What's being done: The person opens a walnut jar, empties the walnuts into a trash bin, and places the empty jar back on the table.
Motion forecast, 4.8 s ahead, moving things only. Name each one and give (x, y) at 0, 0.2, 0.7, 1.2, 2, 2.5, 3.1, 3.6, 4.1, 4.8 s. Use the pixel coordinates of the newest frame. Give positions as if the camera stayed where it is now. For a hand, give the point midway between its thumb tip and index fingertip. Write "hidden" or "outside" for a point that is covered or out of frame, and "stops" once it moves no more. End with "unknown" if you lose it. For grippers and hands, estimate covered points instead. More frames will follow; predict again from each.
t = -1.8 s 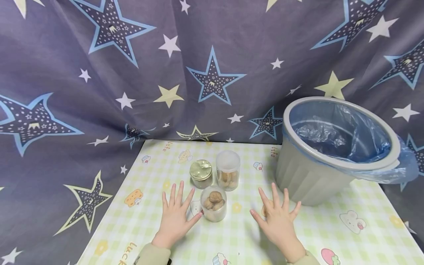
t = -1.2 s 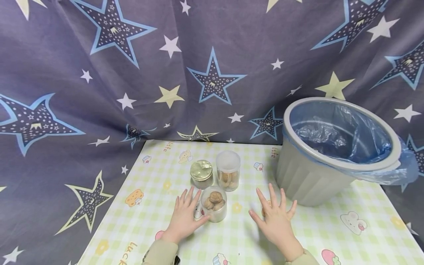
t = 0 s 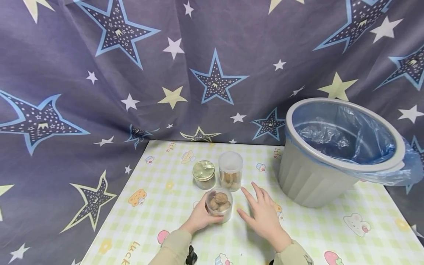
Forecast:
clear plastic jar: (219, 206) (224, 207) (229, 207) (231, 206) (231, 208) (232, 209) (230, 212) (230, 209) stops
clear round jar lid: (219, 200) (226, 204) (234, 204) (238, 204) (240, 207) (243, 206) (242, 212) (241, 208) stops
bunch of brown walnuts: (219, 203) (225, 206) (231, 205) (232, 204) (231, 207) stops
left hand: (215, 203) (221, 205) (227, 205) (229, 205) (228, 206) (229, 207) (227, 209) (226, 207) stops
right hand: (234, 198) (231, 198) (229, 198) (229, 197) (228, 203) (230, 204) (229, 211) (234, 198) (231, 204) (236, 199)

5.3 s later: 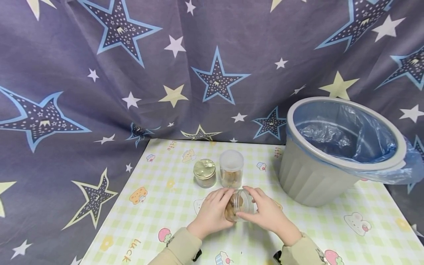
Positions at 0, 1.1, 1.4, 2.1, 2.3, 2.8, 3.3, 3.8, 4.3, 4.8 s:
clear plastic jar: (233, 207) (233, 209) (233, 210) (231, 210) (231, 208) (223, 203) (213, 198) (207, 197) stops
clear round jar lid: (245, 205) (246, 207) (246, 208) (247, 210) (252, 209) (252, 207) (246, 209) (235, 213) stops
bunch of brown walnuts: (232, 208) (232, 211) (232, 211) (229, 211) (229, 210) (221, 204) (210, 199) (203, 199) stops
right hand: (234, 199) (234, 199) (233, 202) (234, 209) (238, 207) (242, 206) (235, 207) (225, 210) (225, 210) (231, 212)

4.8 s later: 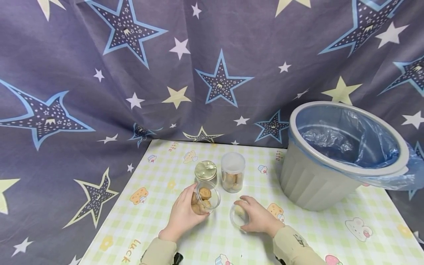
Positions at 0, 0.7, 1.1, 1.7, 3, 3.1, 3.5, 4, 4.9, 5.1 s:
right hand: (232, 214) (233, 214) (233, 214) (233, 211) (273, 190) (276, 188) (295, 181) (330, 175) (357, 165) (355, 168)

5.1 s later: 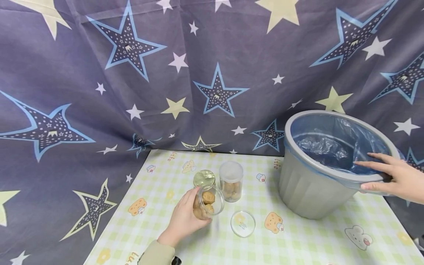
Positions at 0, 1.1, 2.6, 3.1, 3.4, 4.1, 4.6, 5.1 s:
clear plastic jar: (208, 203) (243, 167) (293, 134) (298, 135) (300, 135) (300, 134) (306, 135) (304, 133)
bunch of brown walnuts: (205, 205) (239, 169) (290, 139) (300, 140) (307, 147) (300, 142) (305, 143) hidden
left hand: (201, 202) (234, 165) (286, 130) (290, 129) (291, 127) (292, 122) (299, 124) (295, 124)

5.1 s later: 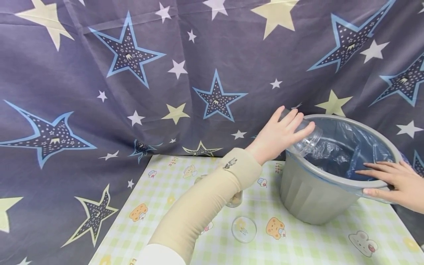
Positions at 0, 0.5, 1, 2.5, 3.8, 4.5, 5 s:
clear plastic jar: (302, 137) (292, 136) (285, 133) (243, 174) (209, 208) (216, 213) (215, 215)
left hand: (292, 128) (283, 129) (275, 134) (235, 174) (203, 206) (208, 211) (207, 209)

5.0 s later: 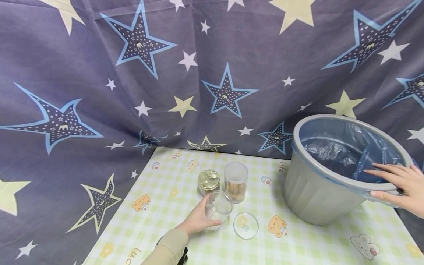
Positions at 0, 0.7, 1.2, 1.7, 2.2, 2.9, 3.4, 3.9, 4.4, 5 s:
clear plastic jar: (218, 211) (212, 214) (208, 215) stops
left hand: (210, 204) (207, 208) (202, 211) (200, 212) (197, 211) (191, 192) (196, 182) (200, 180) (202, 179) (205, 181)

